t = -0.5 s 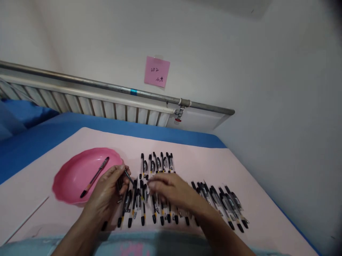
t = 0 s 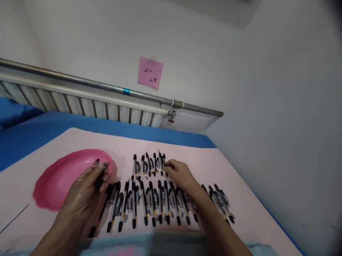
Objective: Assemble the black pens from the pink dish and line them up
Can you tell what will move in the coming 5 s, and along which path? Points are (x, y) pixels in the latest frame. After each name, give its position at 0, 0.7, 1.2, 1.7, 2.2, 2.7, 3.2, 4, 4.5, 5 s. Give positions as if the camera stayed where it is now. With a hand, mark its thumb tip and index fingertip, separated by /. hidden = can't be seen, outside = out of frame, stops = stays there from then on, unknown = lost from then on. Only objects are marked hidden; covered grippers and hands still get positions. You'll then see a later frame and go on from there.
clear pen cap with black clip: (99, 182) (118, 198) (126, 198) (125, 199) (126, 199) (127, 199) (142, 180) (173, 164) (170, 163) (170, 163)
black gel pen: (84, 181) (84, 181) (84, 181) (84, 181) (84, 181) (84, 181) (84, 181) (84, 181) (85, 175) (129, 177)
clear pen cap with black clip: (96, 162) (96, 162) (96, 162) (96, 162) (96, 162) (96, 162) (96, 162) (96, 162) (91, 166) (122, 157)
left hand: (107, 166)/(107, 166) (132, 177)/(130, 180) (136, 180)/(138, 179) (135, 179)/(137, 178) (134, 180)/(137, 178) (134, 182)/(136, 176) (136, 179)/(135, 170) (83, 160)/(81, 158) (86, 175)/(86, 177) (126, 173)/(128, 171)
right hand: (165, 170)/(162, 170) (155, 170)/(151, 170) (163, 167)/(159, 167) (173, 168)/(171, 170) (176, 176)/(173, 175) (171, 170)/(169, 171) (146, 182)/(143, 180) (172, 160)/(169, 162) (175, 159)/(171, 160) (129, 191)/(128, 195)

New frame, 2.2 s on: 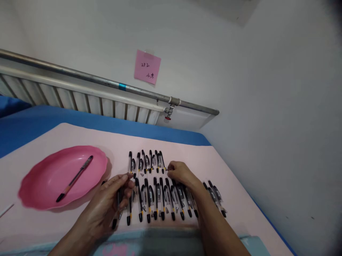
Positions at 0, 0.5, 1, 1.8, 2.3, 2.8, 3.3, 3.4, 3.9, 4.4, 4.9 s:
clear pen cap with black clip: (120, 196) (121, 196) (137, 177) (169, 161) (166, 160) stops
black gel pen: (75, 179) (75, 179) (75, 179) (75, 179) (75, 173) (122, 175) (118, 181) (118, 179) (117, 185) (117, 184) (118, 182)
clear pen cap with black clip: (88, 161) (88, 161) (88, 161) (88, 161) (80, 163) (114, 154) (56, 164) (66, 174) (83, 174) hidden hidden
left hand: (129, 177)/(132, 175) (129, 179)/(131, 173) (131, 177)/(130, 167) (74, 156)/(72, 154) (78, 173)/(78, 175) (120, 170)/(122, 168) (74, 157)/(73, 154) (86, 158)/(87, 158) (106, 163)/(111, 161) (103, 162)/(109, 159) (103, 161)/(109, 159)
right hand: (171, 173)/(168, 172) (167, 167)/(165, 168) (141, 179)/(138, 177) (168, 157)/(165, 159) (170, 156)/(167, 157) (124, 188)/(122, 193) (128, 195)/(129, 199) (128, 193)/(128, 197) (124, 200)/(128, 198) (124, 187)/(123, 192) (125, 187)/(125, 194)

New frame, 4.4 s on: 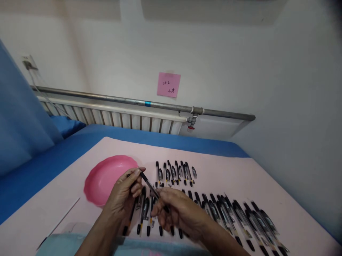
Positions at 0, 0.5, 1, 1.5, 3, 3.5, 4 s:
black gel pen: (154, 191) (154, 190) (152, 191) (203, 172) (198, 175) stops
clear pen cap with black clip: hidden hidden hidden hidden hidden (187, 227) (197, 209)
left hand: (141, 170)/(143, 168) (140, 170)/(144, 169) (136, 167)/(138, 167) (135, 170)/(136, 169) (169, 191)/(168, 200) (192, 200)/(192, 199) (195, 187)/(195, 183)
right hand: (159, 196)/(157, 200) (159, 195)/(159, 202) (161, 198)/(162, 199) (204, 172)/(202, 176) (167, 198)/(162, 192) (200, 187)/(195, 185) (206, 181)/(202, 180)

